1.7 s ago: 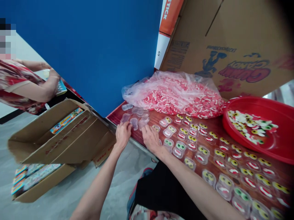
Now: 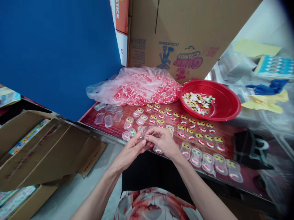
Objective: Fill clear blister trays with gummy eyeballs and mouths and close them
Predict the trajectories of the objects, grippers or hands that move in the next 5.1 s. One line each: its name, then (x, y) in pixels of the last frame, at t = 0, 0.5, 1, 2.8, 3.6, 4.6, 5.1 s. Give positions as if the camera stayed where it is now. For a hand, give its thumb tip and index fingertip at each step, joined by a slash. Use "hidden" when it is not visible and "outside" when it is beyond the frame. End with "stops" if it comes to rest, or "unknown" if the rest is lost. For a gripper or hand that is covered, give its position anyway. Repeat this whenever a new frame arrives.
clear plastic blister lid: (144, 134) (144, 138) (145, 142) (161, 126) (160, 124) stops
clear plastic blister lid: (144, 134) (143, 138) (144, 142) (153, 129) hidden (153, 129) (153, 129)
clear plastic blister lid: (144, 134) (143, 138) (144, 142) (153, 129) hidden (153, 129) (153, 129)
left hand: (148, 140)/(146, 126) (148, 141)/(148, 131) (147, 141)/(149, 136) (158, 131)/(157, 132) (158, 129)/(160, 124) (160, 135)/(161, 130) (161, 136)/(160, 131)
right hand: (143, 137)/(146, 137) (142, 138)/(144, 138) (143, 139)/(143, 139) (164, 125)/(163, 122) (164, 123)/(163, 121) (163, 122)/(160, 121) (163, 125)/(161, 122)

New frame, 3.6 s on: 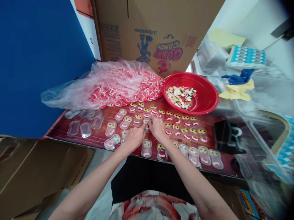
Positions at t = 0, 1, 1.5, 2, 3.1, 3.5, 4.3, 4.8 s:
clear plastic blister lid: hidden (138, 132) (138, 132) (138, 133) (131, 133) (125, 141) (129, 148) (127, 148)
clear plastic blister lid: hidden (138, 132) (138, 132) (138, 133) (131, 133) (125, 141) (129, 148) (127, 148)
left hand: (144, 132)/(145, 125) (146, 137)/(148, 132) (147, 139)/(147, 132) (147, 139)/(148, 134) (134, 134)/(130, 125) (117, 132)/(130, 135) (132, 152)/(133, 136) (132, 152)/(135, 144)
right hand: (150, 123)/(149, 121) (148, 123)/(145, 121) (149, 126)/(146, 122) (148, 131)/(146, 123) (138, 133)/(133, 126) (132, 144)/(128, 145) (128, 149)/(130, 147) (127, 149)/(128, 148)

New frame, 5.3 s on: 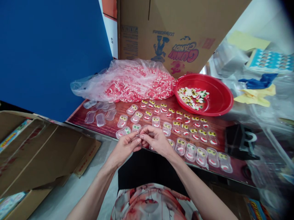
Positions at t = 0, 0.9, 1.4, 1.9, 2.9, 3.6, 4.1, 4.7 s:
clear plastic blister lid: (140, 137) (140, 138) (140, 138) (141, 140) (141, 142) stops
clear plastic blister lid: (140, 137) (140, 138) (140, 138) (141, 140) (141, 142) stops

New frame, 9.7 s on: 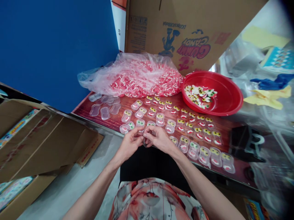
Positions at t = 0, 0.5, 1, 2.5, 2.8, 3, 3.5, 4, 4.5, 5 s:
clear plastic blister lid: (145, 139) (145, 139) (145, 140) (144, 140) (144, 140) (144, 139) (139, 137) (147, 134) (152, 112) (152, 112)
left hand: (147, 137)/(145, 130) (146, 137)/(145, 130) (146, 138)/(145, 131) (142, 138)/(145, 131) (143, 138)/(144, 131) (142, 138)/(144, 130) (139, 141)/(141, 132) (144, 136)/(144, 142) (147, 115)/(147, 112) (149, 115)/(151, 111)
right hand: (143, 135)/(145, 136) (144, 135)/(145, 137) (143, 135)/(145, 137) (143, 136)/(144, 137) (143, 135)/(144, 137) (145, 135)/(143, 136) (143, 140)/(143, 142) (155, 128)/(156, 129) (157, 109)/(155, 108) (157, 108)/(155, 107)

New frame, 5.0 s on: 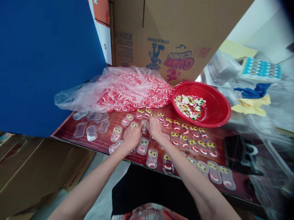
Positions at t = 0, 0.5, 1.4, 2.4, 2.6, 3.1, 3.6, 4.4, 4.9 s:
clear plastic blister lid: (104, 126) (104, 126) (104, 126) (104, 126) (104, 126) (104, 126) (103, 125) (132, 142) (135, 146)
left hand: (141, 132)/(143, 126) (139, 132)/(141, 124) (137, 116)/(139, 116) (136, 117)/(137, 113) (136, 117)/(139, 116) (134, 117)/(137, 116) (105, 130)/(107, 127) (135, 150)/(132, 135) (140, 157)/(138, 139)
right hand: (149, 123)/(147, 121) (147, 122)/(145, 122) (145, 115)/(145, 115) (141, 113)/(141, 113) (141, 113)/(140, 113) (142, 118)/(139, 117) (133, 125)/(131, 124) (133, 146)/(137, 145) (134, 153)/(137, 151)

